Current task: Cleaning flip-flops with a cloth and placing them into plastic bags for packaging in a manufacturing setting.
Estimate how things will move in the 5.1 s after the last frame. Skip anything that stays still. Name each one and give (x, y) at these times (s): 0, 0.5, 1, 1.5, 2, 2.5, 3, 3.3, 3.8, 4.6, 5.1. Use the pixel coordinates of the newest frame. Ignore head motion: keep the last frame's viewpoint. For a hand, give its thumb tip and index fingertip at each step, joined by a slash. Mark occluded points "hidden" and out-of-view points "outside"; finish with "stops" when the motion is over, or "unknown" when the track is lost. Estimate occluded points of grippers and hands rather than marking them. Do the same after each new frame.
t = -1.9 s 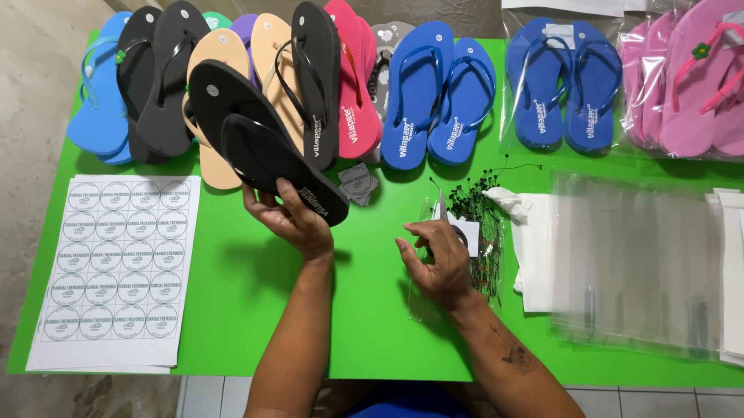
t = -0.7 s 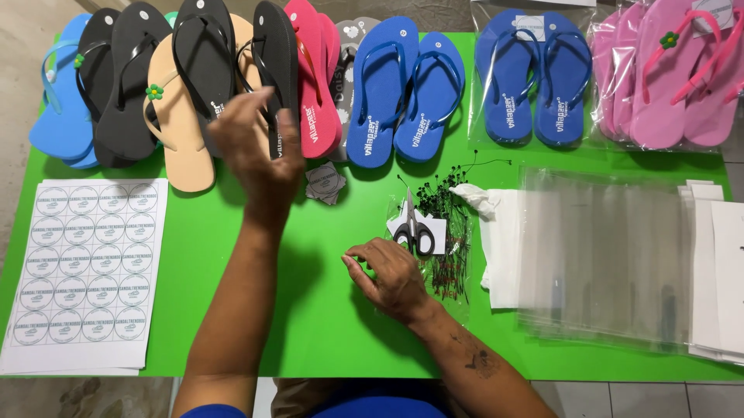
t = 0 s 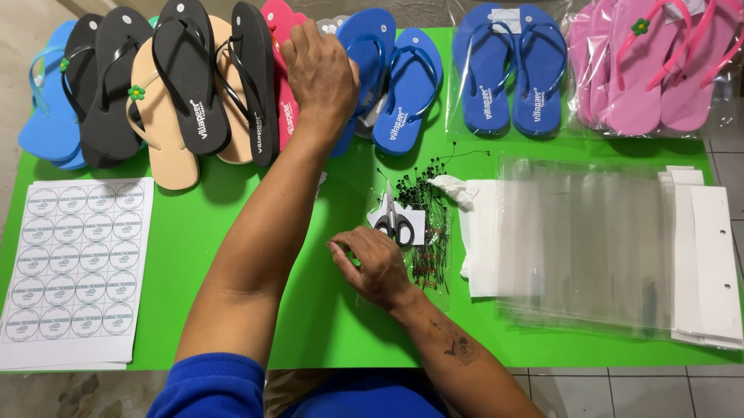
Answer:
blue flip-flop: (362, 77) (356, 184) (336, 202) (341, 218) (344, 220) (360, 228) (348, 226) (332, 221) (332, 218) (322, 199) (347, 217)
white wiping cloth: (451, 189) (451, 189) (451, 189) (451, 189) (399, 182) (391, 196) (381, 221) (363, 233) (367, 227) (359, 241) (382, 214)
left hand: (337, 61)/(330, 60) (325, 171)/(315, 185) (324, 179)/(323, 180) (338, 185)/(336, 190) (337, 192)/(346, 192) (360, 206)/(375, 198) (339, 197)/(359, 192) (318, 185)/(334, 193) (316, 185)/(329, 197) (307, 188)/(307, 168) (333, 198)/(341, 178)
right hand: (332, 246)/(334, 243) (354, 228)/(369, 195) (354, 231)/(351, 213) (448, 198)/(455, 172) (395, 184)/(402, 163) (403, 195)/(401, 179) (393, 206)/(378, 197) (371, 219)/(359, 212) (374, 220)/(370, 199) (354, 233)/(351, 219) (377, 213)/(375, 201)

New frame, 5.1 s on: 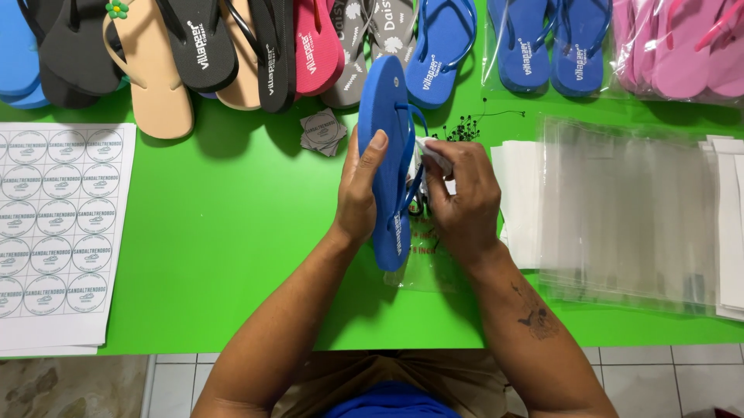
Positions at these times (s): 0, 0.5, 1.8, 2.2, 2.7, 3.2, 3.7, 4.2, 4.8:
blue flip-flop: (388, 163) (401, 181) (406, 187) (390, 174) (384, 156) (424, 169) (404, 171) (386, 171) (392, 163)
white wiping cloth: (434, 158) (443, 133) (444, 137) (408, 166) (426, 163) (451, 144) (421, 161) (393, 180) (445, 157)
left hand: (381, 132)/(386, 113) (386, 125)/(427, 151) (425, 153)/(431, 126) (398, 132)/(400, 110) (375, 127)/(377, 90) (435, 175)/(402, 105) (388, 139)/(397, 109) (362, 122)/(395, 114) (363, 121)/(397, 126)
right hand: (428, 156)/(430, 138) (453, 141)/(447, 133) (453, 147)/(446, 136) (415, 179)/(399, 175) (431, 165)/(436, 142) (456, 154)/(459, 135) (435, 179)/(441, 149) (407, 197)/(426, 171) (461, 168)/(477, 154)

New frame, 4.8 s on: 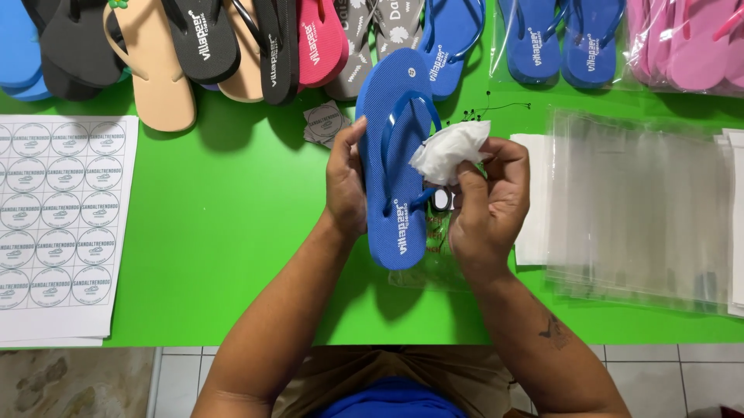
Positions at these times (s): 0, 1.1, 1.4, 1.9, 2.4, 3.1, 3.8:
blue flip-flop: (395, 158) (421, 201) (417, 213) (415, 195) (406, 183) (404, 180) (391, 168)
white wiping cloth: (449, 152) (460, 133) (464, 136) (472, 127) (431, 168) (428, 174) (420, 143)
left hand: (365, 114)/(400, 120) (448, 225)/(445, 178) (444, 229)/(443, 196) (415, 150)/(437, 185) (390, 127)/(420, 166) (391, 132)/(411, 168) (374, 177)/(393, 148)
right hand: (465, 163)/(483, 149) (462, 148)/(464, 145) (459, 148)/(467, 142) (462, 142)/(472, 133) (429, 182)/(431, 169) (425, 186)/(422, 175) (420, 171)/(415, 154)

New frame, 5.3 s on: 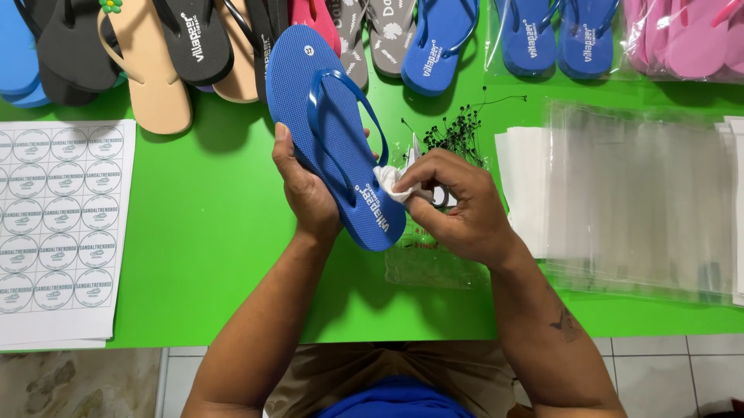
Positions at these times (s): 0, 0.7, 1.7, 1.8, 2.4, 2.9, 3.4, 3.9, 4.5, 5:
blue flip-flop: (332, 139) (393, 186) (337, 140) (325, 137) (387, 172) (406, 199) (409, 202) (391, 231) (395, 178) (330, 134)
white wiping cloth: (396, 182) (485, 120) (402, 187) (403, 192) (482, 121) (477, 108) (495, 112) (439, 153) (457, 126) (404, 169)
left hand: (289, 131)/(343, 116) (376, 147)/(385, 159) (296, 119)/(318, 129) (282, 118)/(309, 123) (345, 119)/(391, 139) (377, 136)/(413, 163) (388, 144)/(425, 173) (440, 178)/(437, 206) (387, 131)/(393, 162) (285, 135)/(313, 121)
right hand: (408, 194)/(397, 191) (503, 124)/(513, 115) (402, 202)/(400, 190) (406, 205)/(403, 198) (486, 126)/(494, 115) (488, 112)/(477, 108) (491, 110)/(494, 103) (436, 148)/(432, 147) (444, 131)/(448, 109) (399, 169)/(390, 164)

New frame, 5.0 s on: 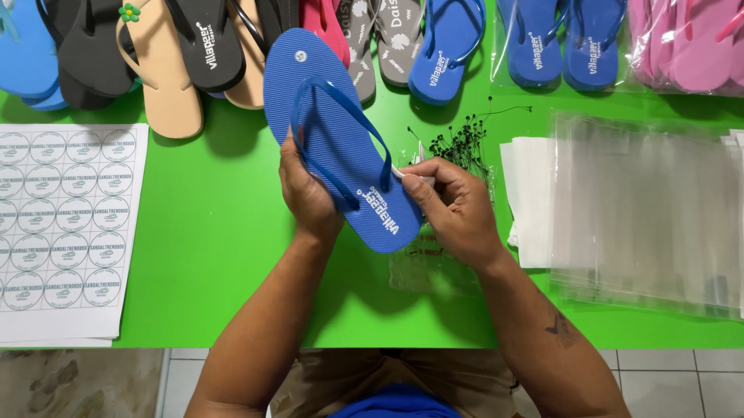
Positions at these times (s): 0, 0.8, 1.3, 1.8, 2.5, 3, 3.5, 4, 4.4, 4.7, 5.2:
blue flip-flop: (337, 142) (301, 134) (377, 187) (388, 245) (380, 215) (384, 200) (345, 163) (312, 148) (391, 156) (411, 239) (402, 253)
white wiping cloth: (409, 178) (413, 176) (476, 136) (461, 149) (445, 143) (419, 156) (406, 164) (415, 167) (488, 124) (463, 150) (445, 142)
left hand: (293, 142)/(321, 129) (254, 161)/(265, 136) (312, 104)/(405, 138) (424, 190)/(424, 202) (395, 149)/(400, 157) (374, 126)/(378, 136) (288, 119)/(299, 125) (242, 125)/(245, 117) (287, 107)/(360, 128) (397, 203)/(422, 190) (418, 204)/(423, 210)
right hand: (404, 178)/(395, 173) (400, 183)/(396, 163) (483, 131)/(472, 134) (458, 148)/(448, 148) (449, 143)/(441, 123) (426, 159)/(414, 132) (424, 175)/(405, 160) (400, 182)/(400, 150) (495, 119)/(486, 120) (467, 139)/(462, 140) (447, 127)/(442, 123)

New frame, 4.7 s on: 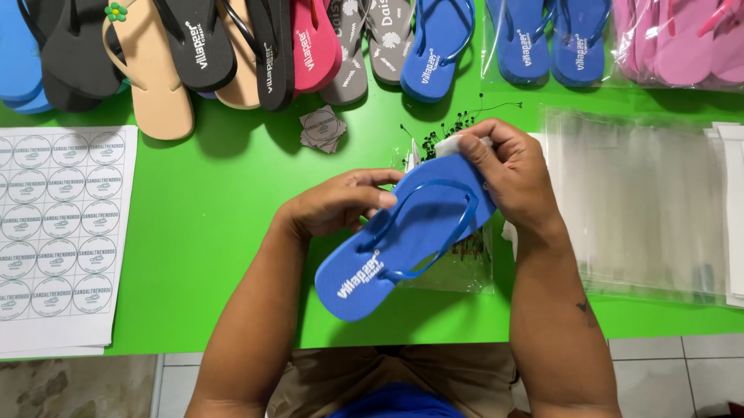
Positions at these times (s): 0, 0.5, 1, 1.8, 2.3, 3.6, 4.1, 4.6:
blue flip-flop: (407, 235) (398, 250) (402, 192) (392, 184) (374, 165) (395, 179) (405, 193) (382, 180)
white wiping cloth: (456, 145) (437, 137) (441, 182) (448, 181) (440, 187) (463, 165) (445, 185) (421, 198)
left hand: (392, 200)/(416, 186) (412, 201)/(418, 206) (390, 153)/(391, 158) (385, 136)/(375, 148) (357, 115)/(350, 136) (388, 139)/(381, 150) (399, 155)/(394, 159) (366, 135)/(362, 148)
right hand: (459, 134)/(455, 136) (440, 122)/(435, 119) (412, 166)/(423, 188) (454, 142)/(432, 164) (407, 177)/(413, 184) (489, 135)/(466, 137) (451, 157)/(425, 183) (421, 178)/(415, 205)

